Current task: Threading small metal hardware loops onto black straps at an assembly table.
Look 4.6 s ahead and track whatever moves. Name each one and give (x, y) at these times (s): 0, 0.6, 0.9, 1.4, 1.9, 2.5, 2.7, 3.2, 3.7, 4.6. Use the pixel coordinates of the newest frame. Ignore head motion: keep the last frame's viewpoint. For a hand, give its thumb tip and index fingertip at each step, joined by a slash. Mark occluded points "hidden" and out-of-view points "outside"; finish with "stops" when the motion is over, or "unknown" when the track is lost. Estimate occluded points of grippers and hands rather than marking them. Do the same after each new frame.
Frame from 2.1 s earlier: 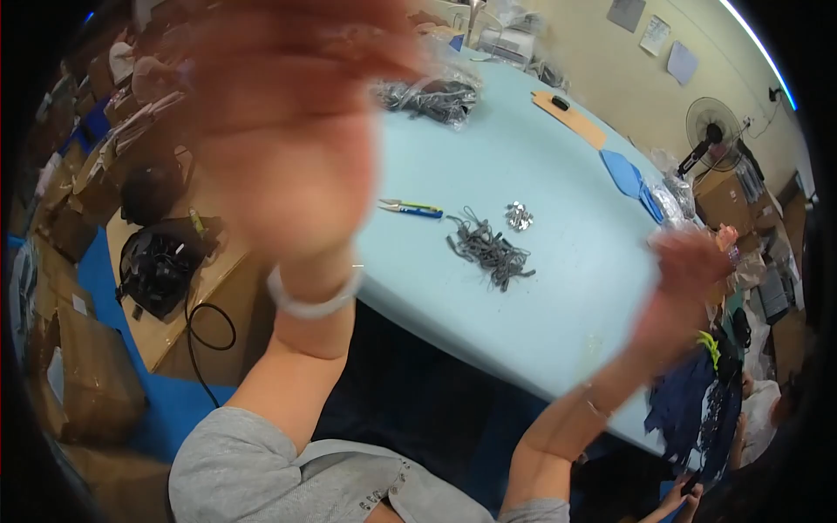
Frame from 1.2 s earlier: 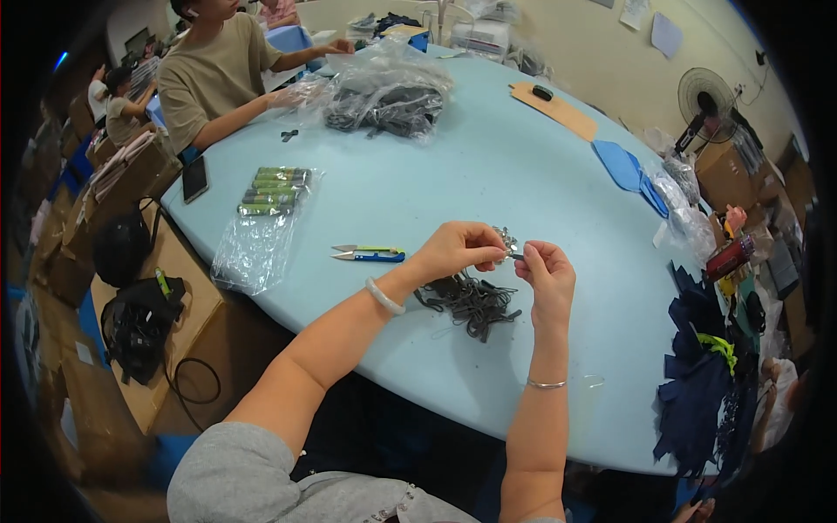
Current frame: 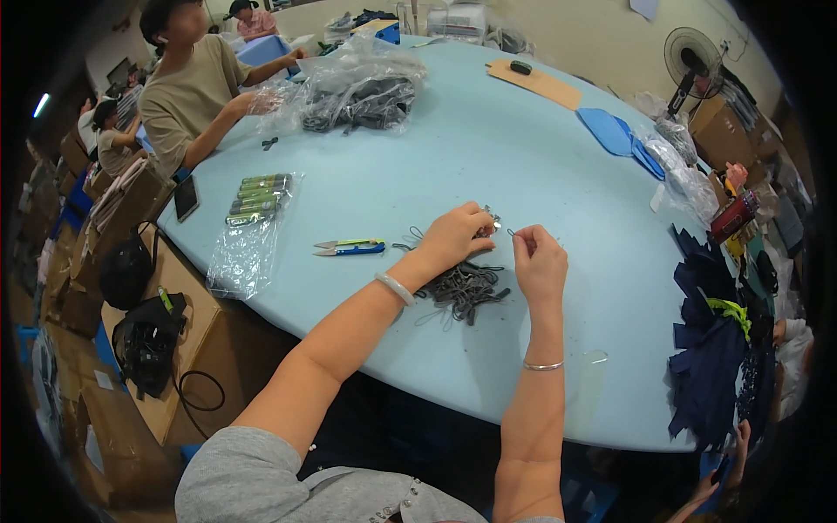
dark gray cord pull strap: (513, 234) (495, 231) (491, 232) (489, 234) (491, 234) (488, 238) (495, 241) (491, 237) (488, 233) (496, 238)
small silver metal slider: hidden (485, 219) (488, 225) (486, 230) (485, 233) (485, 234) (485, 232) (485, 230) (485, 225) (495, 235)
left hand: (492, 241)/(490, 227) (471, 209)/(482, 205) (476, 217)/(488, 216) (478, 222)/(487, 224) (478, 236)/(491, 227) (479, 236)/(488, 229) (477, 232)/(486, 226) (476, 231)/(486, 222) (479, 218)/(490, 215) (488, 233)/(496, 228)
right hand: (519, 236)/(522, 237) (502, 229)/(498, 235) (497, 232)/(493, 236) (492, 236)/(490, 242) (496, 237)/(495, 240) (493, 236)/(495, 236) (491, 238)/(494, 235) (496, 235)/(495, 233) (487, 239)/(493, 234) (497, 240)/(512, 229)

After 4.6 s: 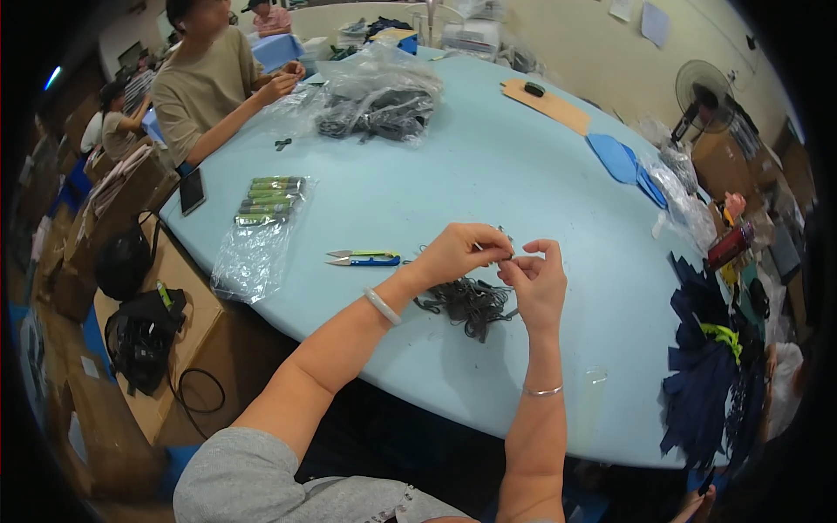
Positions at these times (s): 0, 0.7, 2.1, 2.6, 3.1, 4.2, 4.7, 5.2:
dark gray cord pull strap: (511, 258) (511, 252) (525, 282) hidden hidden hidden hidden hidden
small silver metal slider: (510, 255) (516, 254) (531, 293) hidden hidden hidden hidden hidden
right hand: (510, 259)/(525, 250) (531, 249)/(524, 248) (529, 255)/(527, 247) (519, 262)/(513, 259) (527, 263)/(516, 260) (521, 259)/(518, 263) stops

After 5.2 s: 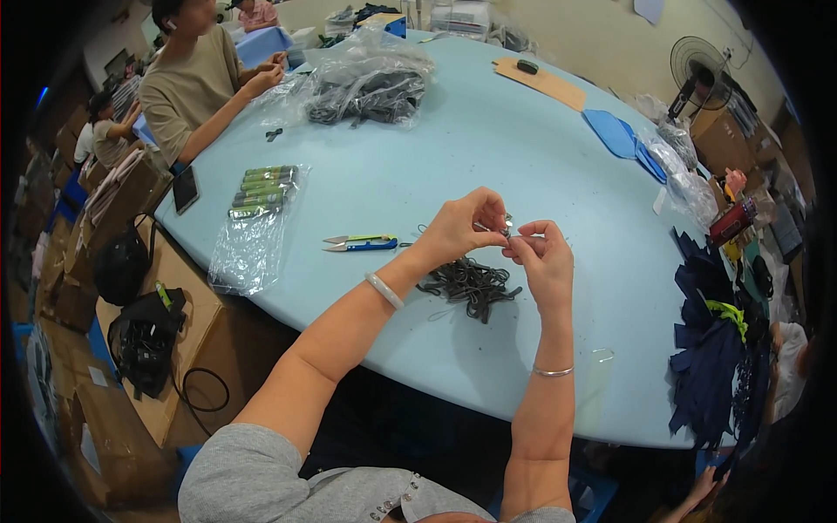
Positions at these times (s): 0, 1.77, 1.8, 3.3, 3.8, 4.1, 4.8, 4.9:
dark gray cord pull strap: (515, 237) (519, 227) (518, 227) (554, 244) hidden hidden hidden hidden
small silver metal slider: (506, 234) (513, 232) (512, 232) (561, 249) hidden hidden hidden hidden
dark gray cord pull strap: hidden hidden hidden (495, 272) (511, 218) (509, 234) stops
left hand: (505, 236)/(500, 216) (512, 237)/(521, 221) (511, 237)/(520, 220) (494, 270)/(492, 266) (505, 229)/(504, 228) (507, 222)/(510, 224) stops
right hand: (518, 236)/(522, 233) (523, 228)/(522, 228) (524, 227)/(522, 228) (547, 238)/(553, 232) (502, 233)/(506, 228) (507, 237)/(501, 232) (512, 233)/(508, 231) (515, 233)/(511, 234)

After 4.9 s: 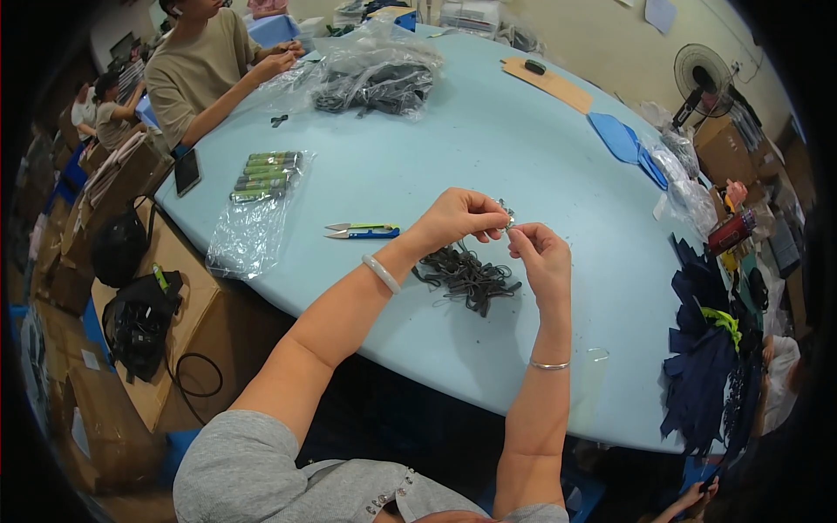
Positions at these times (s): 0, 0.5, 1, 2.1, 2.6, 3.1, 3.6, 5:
left hand: (506, 217)/(505, 221) (498, 240)/(502, 234) (507, 225)/(513, 218) (505, 229)/(505, 217) (500, 226)/(511, 216) (497, 223)/(506, 213) (504, 217)/(508, 218) (504, 228)/(518, 223)

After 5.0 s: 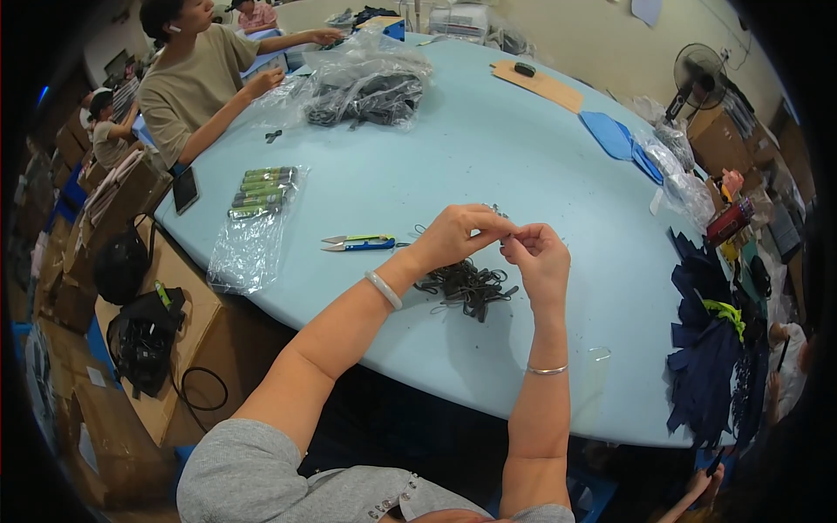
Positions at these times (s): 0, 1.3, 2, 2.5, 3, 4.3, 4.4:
dark gray cord pull strap: (511, 235) (518, 229) (549, 241) hidden hidden hidden hidden
small silver metal slider: (514, 233) (527, 222) (560, 227) hidden hidden hidden hidden
dark gray cord pull strap: hidden hidden hidden (504, 271) (511, 249) (508, 233) (511, 234)
small silver metal slider: hidden hidden hidden (490, 225) (508, 232) stops
left hand: (500, 234)/(514, 229) (506, 236)/(514, 216) (488, 228)/(493, 217) (485, 233)/(488, 226) (500, 237)/(510, 224) stops
right hand: (513, 234)/(513, 234) (533, 219)/(531, 221) (561, 225)/(563, 221) (508, 273)/(510, 268) (523, 240)/(523, 238) (515, 233)/(510, 238) (519, 232)/(514, 239)

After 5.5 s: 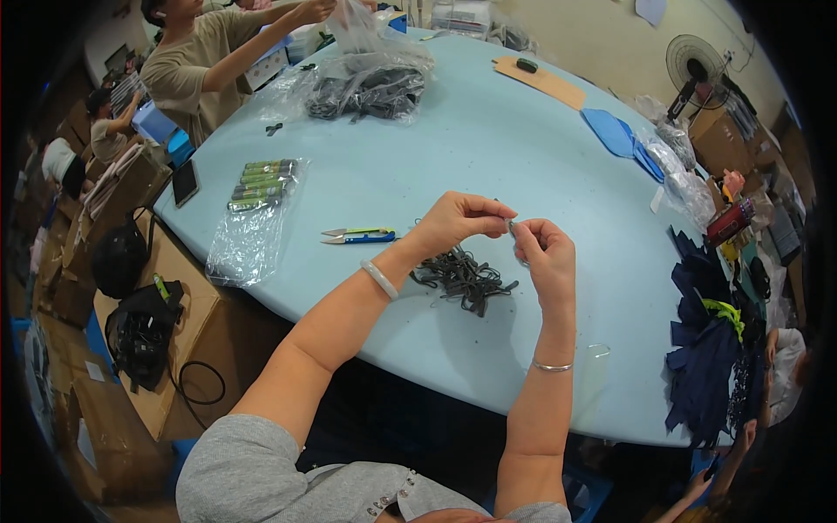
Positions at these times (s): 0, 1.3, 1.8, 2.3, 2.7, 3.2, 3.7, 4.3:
right hand: (519, 224)/(517, 230) (512, 228)/(514, 226) (509, 233)/(517, 230) (502, 234)/(505, 223) (507, 228)/(513, 226) (511, 227)/(515, 229) (514, 224)/(512, 220) (532, 216)/(528, 221)

